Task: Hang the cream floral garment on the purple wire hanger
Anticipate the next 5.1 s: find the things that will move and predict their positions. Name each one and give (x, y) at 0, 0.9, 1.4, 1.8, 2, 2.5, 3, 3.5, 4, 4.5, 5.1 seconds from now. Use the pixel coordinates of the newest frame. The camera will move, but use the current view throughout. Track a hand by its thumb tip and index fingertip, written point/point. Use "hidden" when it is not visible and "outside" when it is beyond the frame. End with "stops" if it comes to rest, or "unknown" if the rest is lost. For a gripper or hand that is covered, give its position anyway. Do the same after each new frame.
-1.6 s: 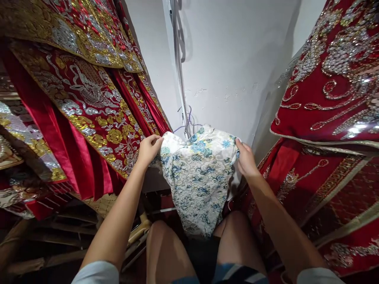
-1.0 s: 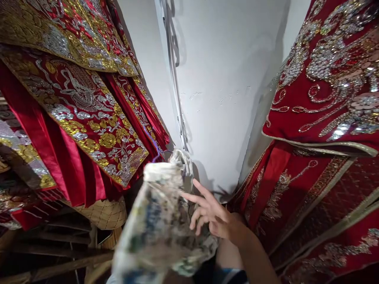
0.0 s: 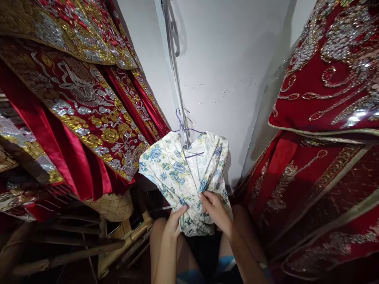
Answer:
cream floral garment: (187, 180) (182, 173) (180, 174) (184, 179) (183, 179) (197, 169) (204, 205) (196, 192) (188, 183) (190, 185) (194, 177)
purple wire hanger: hidden (181, 132) (181, 132) (181, 132) (181, 132) (181, 132) (181, 132) (181, 132) (188, 141) (194, 142) (190, 138)
right hand: (200, 195)/(205, 204) (193, 200)/(192, 208) (190, 137)/(188, 142) (182, 144)/(183, 151) (186, 154)/(186, 160) (200, 184)/(201, 192) unknown

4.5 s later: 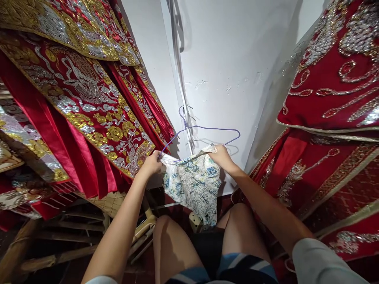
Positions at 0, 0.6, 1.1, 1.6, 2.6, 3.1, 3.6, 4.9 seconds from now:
cream floral garment: (194, 183) (198, 175) (201, 169) (201, 175) (176, 204) (194, 174) (191, 179) (195, 171)
purple wire hanger: (198, 140) (194, 136) (189, 131) (186, 133) (171, 184) (188, 134) (188, 142) (184, 138)
left hand: (161, 164)/(164, 157) (164, 150)/(169, 149) (163, 140)/(167, 140) (166, 140)/(168, 139) (185, 159)/(188, 144) (177, 178)/(176, 172) (192, 195)/(184, 181) (205, 193)/(207, 194)
right hand: (208, 153)/(212, 156) (216, 142)/(223, 128) (221, 138)/(224, 142) (234, 131)/(225, 132) (231, 153)/(227, 159) (241, 136)/(238, 144) unknown

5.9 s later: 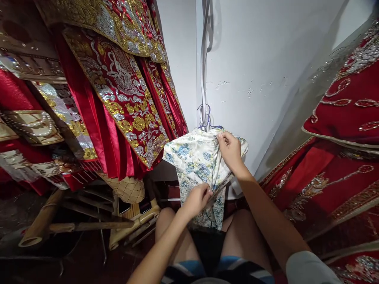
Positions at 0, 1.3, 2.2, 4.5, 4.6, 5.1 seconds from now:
cream floral garment: (201, 170) (221, 188) (207, 185) (220, 188) (216, 186) (208, 180)
purple wire hanger: (206, 128) (206, 128) (206, 128) (216, 145) (215, 144) (212, 140)
left hand: (212, 191)/(210, 194) (200, 168)/(200, 172) (191, 175)/(188, 183) (193, 141)/(194, 145) unknown

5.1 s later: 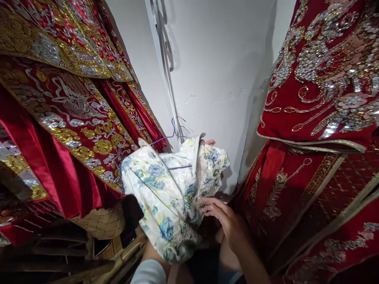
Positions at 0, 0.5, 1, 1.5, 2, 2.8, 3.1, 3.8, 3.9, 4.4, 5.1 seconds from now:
cream floral garment: (189, 195) (181, 190) (173, 193) (180, 185) (169, 184) (176, 182) (181, 177) (196, 225) (199, 229) (185, 201) (185, 187)
purple wire hanger: (180, 157) (174, 154) (170, 156) (170, 156) (170, 156) (170, 156) (170, 156) (170, 156) (170, 156) (170, 156) (176, 151)
right hand: (210, 204)/(201, 202) (192, 210)/(193, 216) (193, 206)/(196, 219) (185, 175)/(186, 183) (179, 153)/(179, 161) (177, 165)/(178, 171) (186, 182)/(187, 189) (195, 223)/(189, 212) (197, 207)/(195, 203) (195, 159)/(197, 162) (208, 155)/(206, 145)

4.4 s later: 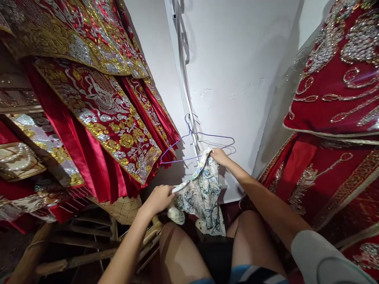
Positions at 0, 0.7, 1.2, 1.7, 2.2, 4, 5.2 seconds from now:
cream floral garment: (201, 193) (201, 180) (210, 175) (207, 181) (210, 163) (201, 181) (196, 179)
purple wire hanger: (195, 148) (199, 142) (196, 138) (197, 137) (194, 126) (198, 148) (199, 144)
left hand: (176, 192)/(174, 197) (166, 153)/(172, 150) (169, 148)/(170, 151) (171, 149)/(171, 151) (173, 139)/(170, 148) (204, 204)/(197, 193) (202, 205)/(205, 211)
right hand: (210, 153)/(211, 156) (224, 149)/(222, 139) (229, 143)/(226, 150) (238, 147)/(232, 147) (240, 119)/(228, 115) unknown

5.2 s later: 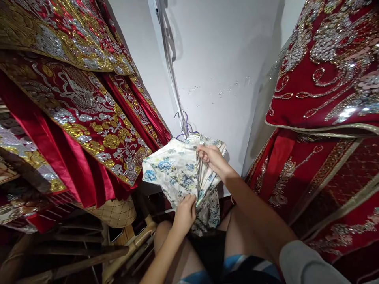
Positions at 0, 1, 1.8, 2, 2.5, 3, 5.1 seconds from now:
cream floral garment: (187, 177) (191, 170) (212, 210) (213, 203) (193, 187) (192, 184) hidden
purple wire hanger: (185, 135) (185, 135) (185, 135) (185, 135) (185, 135) (193, 145) hidden
left hand: (194, 202)/(196, 208) (146, 171)/(148, 170) (210, 194)/(212, 184) (209, 206)/(204, 212) (168, 177)/(168, 186) (154, 175)/(157, 169) unknown
right hand: (196, 147)/(198, 154) (197, 186)/(200, 194) (214, 192)/(211, 190) (225, 181)/(222, 178) (204, 146)/(199, 147) (207, 153)/(211, 160) (241, 272)/(202, 204)

